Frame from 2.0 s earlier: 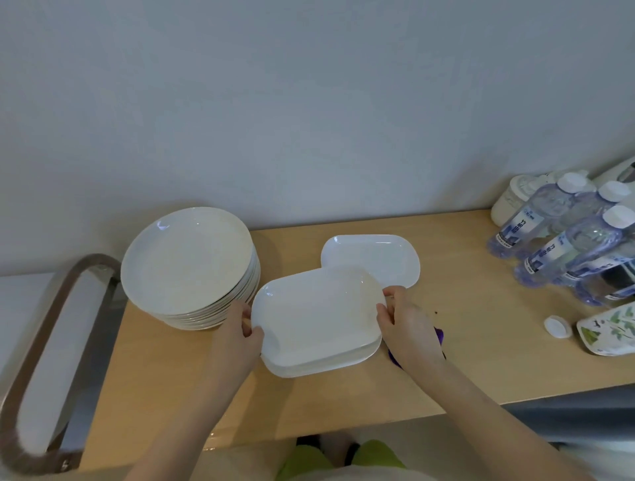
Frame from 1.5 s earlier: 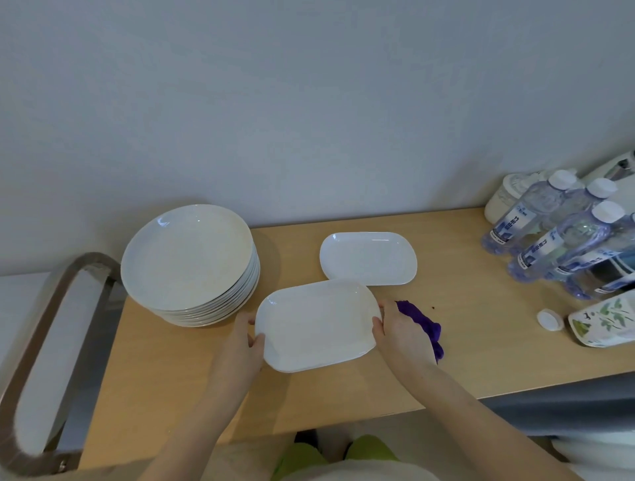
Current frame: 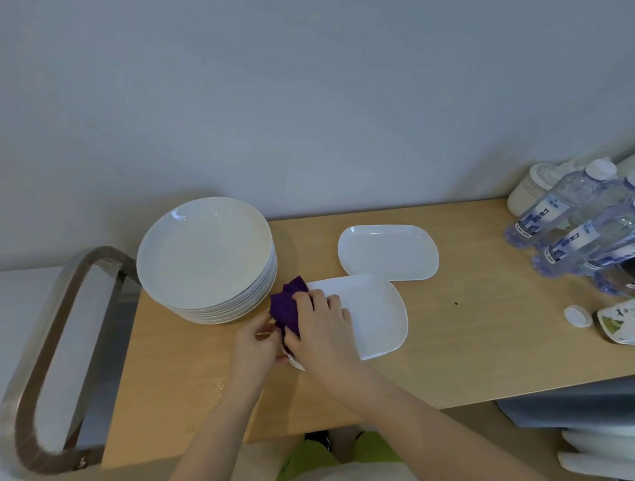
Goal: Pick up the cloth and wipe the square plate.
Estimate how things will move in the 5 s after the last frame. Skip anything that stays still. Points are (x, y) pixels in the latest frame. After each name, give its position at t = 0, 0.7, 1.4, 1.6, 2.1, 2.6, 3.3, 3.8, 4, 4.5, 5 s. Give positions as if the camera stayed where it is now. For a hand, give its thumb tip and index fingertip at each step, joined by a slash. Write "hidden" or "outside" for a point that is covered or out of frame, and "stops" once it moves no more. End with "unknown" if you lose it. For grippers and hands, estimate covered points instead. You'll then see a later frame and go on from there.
purple cloth: (288, 305) (338, 286) (355, 287) (362, 291) (285, 305) (373, 302) (287, 315) (358, 286) (330, 284) (313, 290) (362, 300)
right hand: (285, 320)/(296, 291) (334, 288)/(346, 262) (366, 295)/(361, 277) (366, 295)/(368, 273) (283, 320)/(289, 291) (376, 312)/(385, 284) (289, 327)/(294, 293) (364, 310)/(374, 286) (333, 290)/(341, 268) (322, 287)/(323, 269) (369, 305)/(375, 277)

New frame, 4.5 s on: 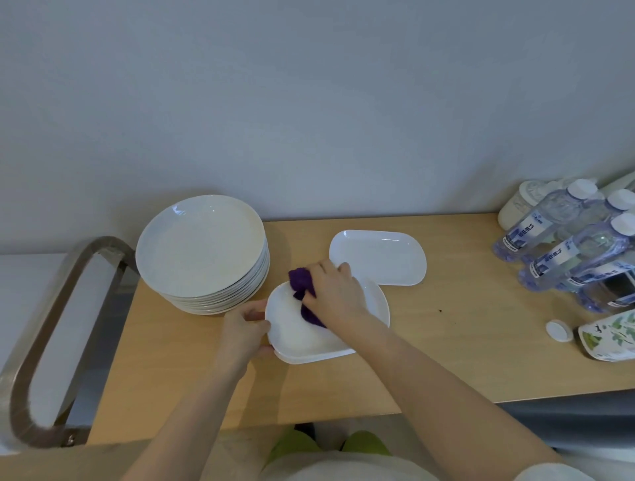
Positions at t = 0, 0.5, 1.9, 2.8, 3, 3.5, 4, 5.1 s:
purple cloth: (303, 290) (350, 302) (410, 343) (410, 343) (410, 343) (410, 343) (410, 343) (292, 310)
white square plate: (378, 257) (378, 257) (378, 256) (375, 230) (366, 240) (334, 299) (326, 308) (323, 314)
left hand: (272, 326)/(277, 302) (270, 327)/(276, 299) (328, 257)/(329, 255) (321, 235)/(328, 226) (309, 249)/(315, 235) (273, 311)/(290, 300) (265, 328)/(276, 330) (273, 328)/(276, 295)
right hand: (309, 286)/(311, 269) (353, 305)/(360, 279) (431, 265)/(437, 265) (430, 243)/(425, 232) (424, 248)/(416, 237) (407, 300)/(402, 305) (396, 312)/(392, 312) (285, 314)/(290, 278)

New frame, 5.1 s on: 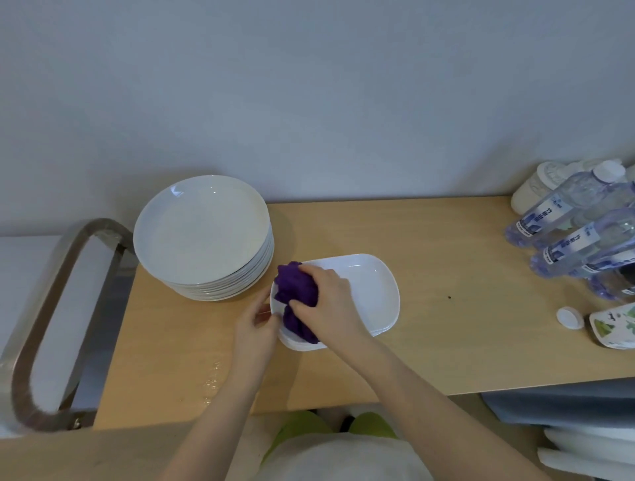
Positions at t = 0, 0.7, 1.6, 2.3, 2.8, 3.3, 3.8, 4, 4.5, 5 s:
purple cloth: (297, 296) (352, 273) (361, 280) (302, 300) (340, 271) (297, 281) (358, 289) (317, 299) (333, 304) (374, 247)
left hand: (279, 315)/(282, 282) (280, 317)/(287, 283) (279, 315)/(284, 281) (277, 317)/(285, 282) (277, 319)/(289, 285) (277, 316)/(294, 288) (280, 312)/(285, 283) (277, 315)/(286, 286) (277, 314)/(277, 287) (278, 314)/(281, 288)
right hand: (292, 302)/(297, 264) (349, 275)/(365, 252) (361, 282)/(373, 254) (302, 308)/(311, 274) (338, 273)/(354, 252) (294, 283)/(303, 256) (353, 291)/(367, 264) (317, 302)/(327, 271) (342, 307)/(335, 281) (381, 257)/(383, 228)

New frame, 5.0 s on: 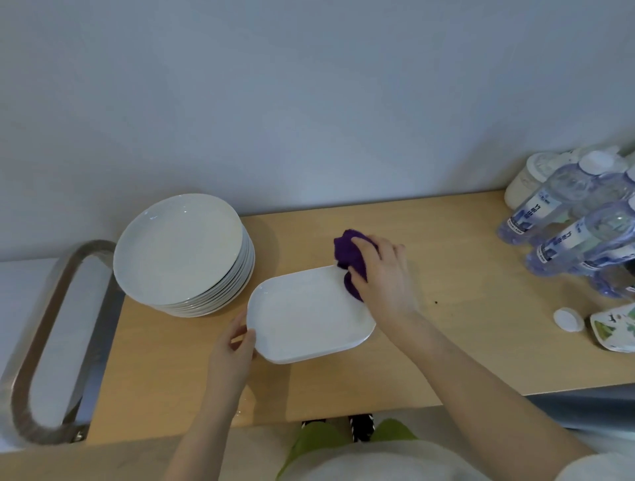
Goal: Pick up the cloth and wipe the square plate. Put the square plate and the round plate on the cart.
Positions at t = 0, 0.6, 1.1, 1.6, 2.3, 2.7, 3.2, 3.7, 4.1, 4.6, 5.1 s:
purple cloth: (351, 256) (392, 295) (411, 298) stops
stack of white square plates: (311, 315) (311, 315) (308, 314) (307, 320) (119, 470) outside outside outside outside outside outside
left hand: (254, 328)/(255, 303) (269, 322)/(262, 312) (267, 319)/(265, 320) (256, 323)/(251, 325) outside outside outside outside outside outside outside
right hand: (356, 266)/(356, 237) (392, 290)/(400, 270) (345, 289)/(353, 275) (343, 295)/(343, 277) (148, 421)/(151, 389) outside outside outside outside outside outside

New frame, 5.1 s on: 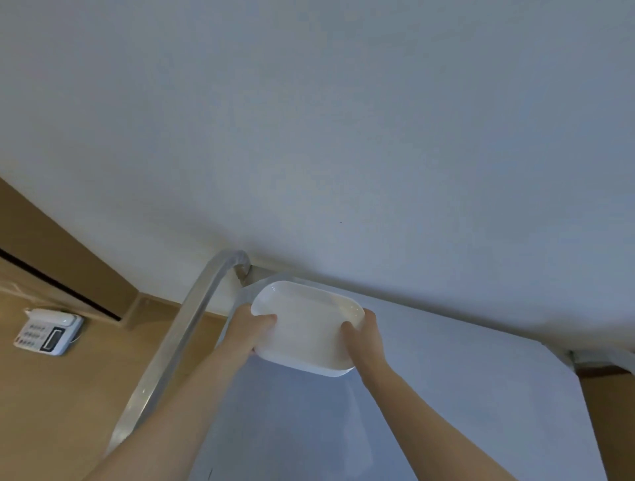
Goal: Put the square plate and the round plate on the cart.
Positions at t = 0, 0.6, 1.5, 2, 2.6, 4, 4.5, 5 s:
stack of white square plates: (307, 327) (297, 312) (283, 297) stops
left hand: (274, 315)/(268, 310) (266, 303)/(261, 293) (420, 349)/(423, 333) outside outside outside outside outside
right hand: (348, 326)/(355, 310) (337, 308)/(348, 294) (534, 374)/(527, 350) outside outside outside outside outside

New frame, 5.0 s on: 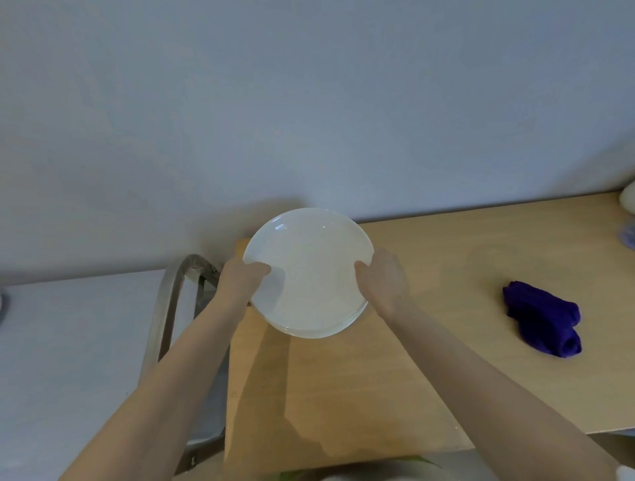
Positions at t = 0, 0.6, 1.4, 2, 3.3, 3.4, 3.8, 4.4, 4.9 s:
stack of white round plates: (309, 271) (308, 275) (305, 290) (129, 367) (11, 365) (18, 351) (38, 323) (45, 321) (17, 323)
left hand: (266, 267)/(256, 266) (269, 285)/(257, 274) (263, 308)/(251, 297) (59, 400)/(59, 393) outside outside outside/(11, 328) (11, 326)/(11, 324) outside
right hand: (362, 263)/(364, 263) (364, 265)/(361, 258) (365, 266)/(363, 261) (182, 321)/(195, 298) (62, 334)/(79, 322) (65, 326)/(82, 316) (77, 307)/(90, 301) (83, 310)/(96, 302) (44, 319)/(75, 300)

